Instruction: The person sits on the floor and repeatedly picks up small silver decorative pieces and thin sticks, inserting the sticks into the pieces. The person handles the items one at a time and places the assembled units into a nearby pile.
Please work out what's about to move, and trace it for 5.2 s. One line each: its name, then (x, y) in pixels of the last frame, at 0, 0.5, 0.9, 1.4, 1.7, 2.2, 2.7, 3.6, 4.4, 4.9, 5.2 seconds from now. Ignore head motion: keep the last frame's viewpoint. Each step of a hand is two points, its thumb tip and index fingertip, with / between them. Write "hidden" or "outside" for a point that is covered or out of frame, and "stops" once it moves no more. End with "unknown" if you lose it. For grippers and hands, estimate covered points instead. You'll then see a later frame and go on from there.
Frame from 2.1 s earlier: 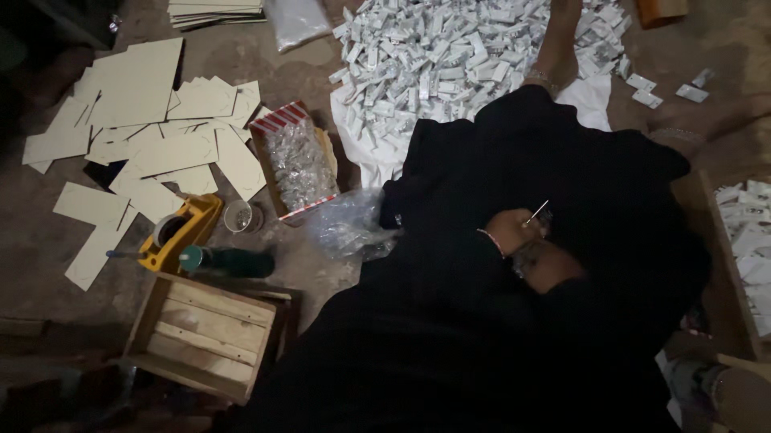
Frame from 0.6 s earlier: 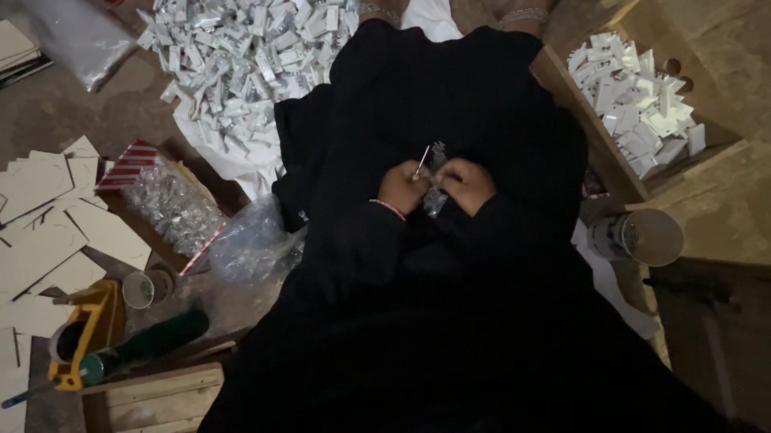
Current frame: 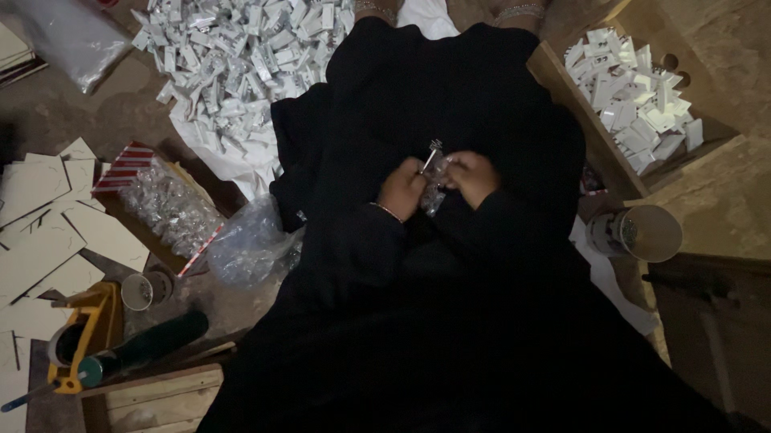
thin metal pick tool: (425, 165) (442, 172) hidden hidden hidden (417, 160) (416, 157) (417, 155) (417, 163) (404, 149) (422, 154)
left hand: (423, 176)/(427, 178) (433, 187)/(432, 180) (435, 190)/(432, 187) (444, 193)/(443, 169) (423, 170)/(423, 176) (422, 169)/(422, 174) (424, 174)/(426, 174) (422, 181)/(413, 177) (427, 179)/(427, 173) (416, 166)/(417, 164) (426, 174)/(429, 173)
right hand: (446, 165)/(441, 166) (451, 159)/(445, 158) (432, 177)/(429, 173) (444, 173)/(442, 172) (441, 182)/(436, 183) (437, 184)/(437, 182) (434, 179)/(433, 181) (431, 186)/(434, 192) (439, 178)/(437, 179) (444, 176)/(438, 168) (431, 191)/(433, 189)

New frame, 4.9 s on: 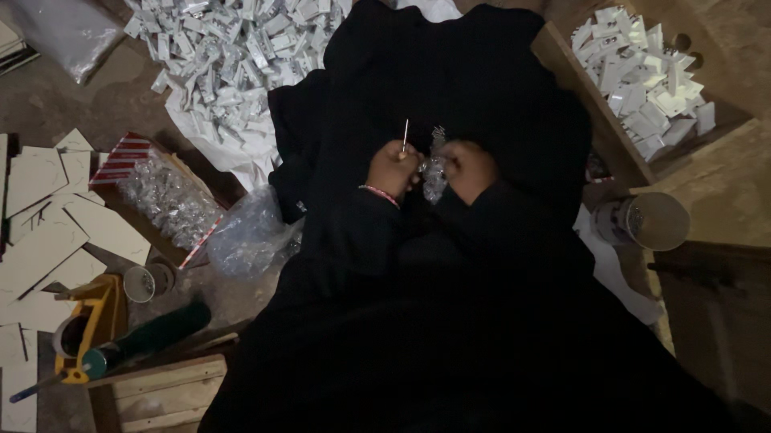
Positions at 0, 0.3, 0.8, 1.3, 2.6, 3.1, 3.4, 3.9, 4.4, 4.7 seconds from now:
thin metal pick tool: (405, 138) (423, 143) (426, 150) (418, 142) (416, 148) (429, 154) (439, 161) hidden hidden hidden
small clear silvery piece: (423, 164) (427, 165) (433, 168) (434, 162) (433, 164) (443, 158) (449, 157) (444, 155) (438, 154) hidden
left hand: (418, 156)/(418, 154) (428, 164)/(431, 163) (437, 169)/(433, 170) (423, 156)/(427, 157) (425, 166)/(427, 167) (426, 167)/(431, 170) (434, 175)/(438, 177) (435, 173)/(436, 166) (440, 160)/(443, 154) (437, 163)/(435, 163)
right hand: (446, 166)/(440, 158) (433, 181)/(436, 180) (439, 167)/(439, 164) (442, 154)/(437, 151) (440, 163)/(437, 162) (446, 150)/(443, 151) (452, 143)/(448, 146) (434, 157)/(435, 155) (442, 153)/(440, 151) (450, 162)/(443, 164)

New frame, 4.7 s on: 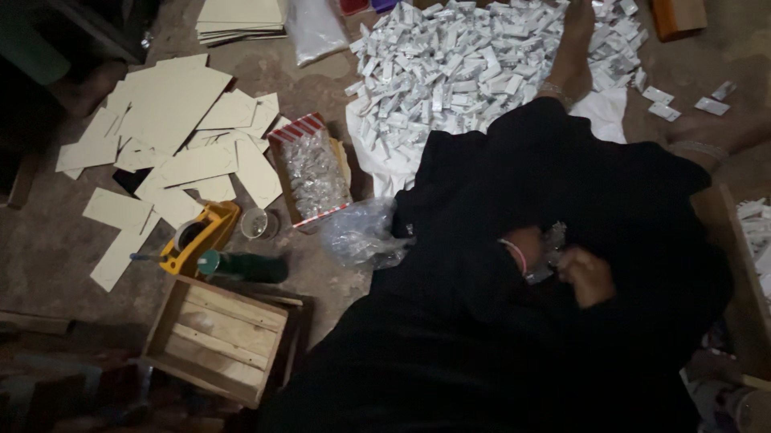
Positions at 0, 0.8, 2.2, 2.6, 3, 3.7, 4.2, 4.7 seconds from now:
thin metal pick tool: hidden (559, 242) (539, 237) (540, 241) (540, 240) (541, 243) (537, 232) (536, 234)
right hand: (565, 263)/(556, 261) (558, 264)/(556, 261) (567, 250)/(564, 247) (562, 256)/(555, 254) (552, 260)/(547, 260) (549, 266)/(546, 263) (561, 267)/(559, 261) outside

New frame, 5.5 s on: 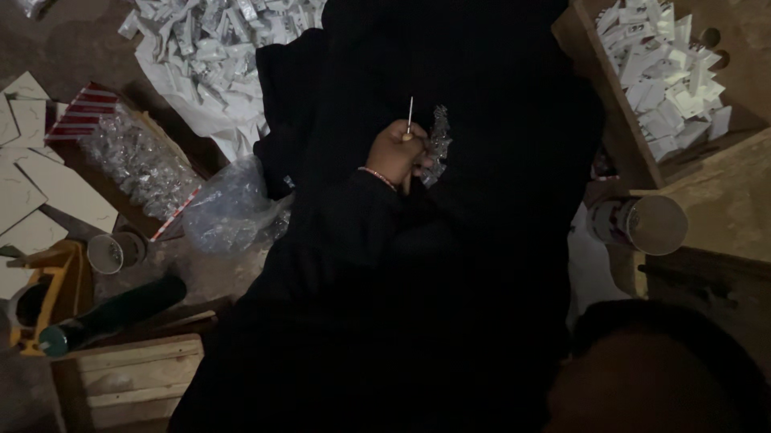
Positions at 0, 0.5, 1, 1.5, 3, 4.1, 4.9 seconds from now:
thin metal pick tool: (410, 121) (400, 112) (407, 118) (410, 119) (444, 142) (440, 141) (431, 122)
small clear silvery piece: (424, 149) (425, 144) (426, 140) (427, 135) (453, 140) hidden hidden
left hand: (421, 143)/(427, 136) (419, 138)/(422, 132) (426, 129)/(425, 134) (430, 132)/(427, 134) (440, 155)/(442, 148) (438, 154)/(431, 151) (434, 147)/(437, 142)
right hand: (601, 329)/(598, 311) (531, 217)/(515, 183) (447, 132)/(449, 123) (441, 107)/(444, 108) (459, 126)/(453, 125) (446, 144)/(444, 143) (442, 155)/(439, 148)

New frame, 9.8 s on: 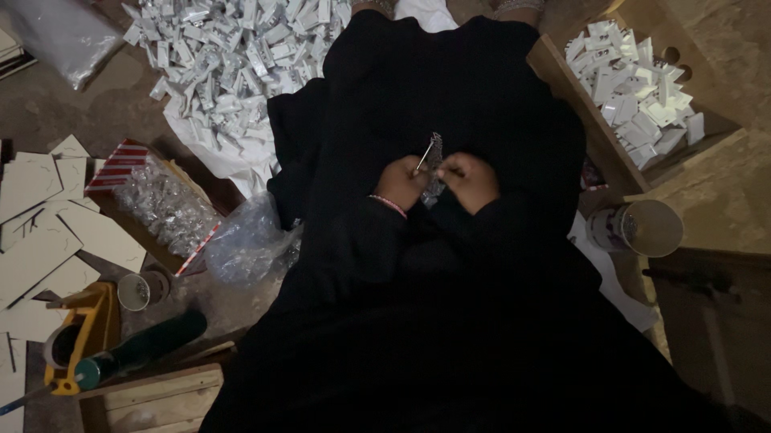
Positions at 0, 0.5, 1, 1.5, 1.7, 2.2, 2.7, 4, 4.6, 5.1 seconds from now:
thin metal pick tool: (423, 159) (425, 162) (419, 153) (404, 146) (403, 147) (404, 146) (414, 154) (424, 159) (424, 159) (442, 169)
small clear silvery piece: (434, 173) (435, 175) (431, 169) (423, 168) (425, 169) (427, 168) (429, 168) (434, 169) (436, 170) (452, 163)
left hand: (426, 176)/(429, 176) (428, 177)/(430, 175) (432, 170)/(429, 174) (417, 162)/(418, 158) (422, 160)/(423, 159) (420, 154)/(421, 161) (426, 169)/(428, 169) (430, 175)/(433, 174) (431, 174)/(430, 174) (439, 184)/(440, 184)
right hand: (440, 174)/(441, 173) (439, 179)/(436, 175) (438, 177)/(435, 172) (445, 174)/(445, 153) (440, 182)/(435, 171) (438, 172)/(436, 169) (440, 167)/(435, 166) (439, 167)/(436, 169) (441, 171)/(437, 168) (454, 152)/(452, 153)

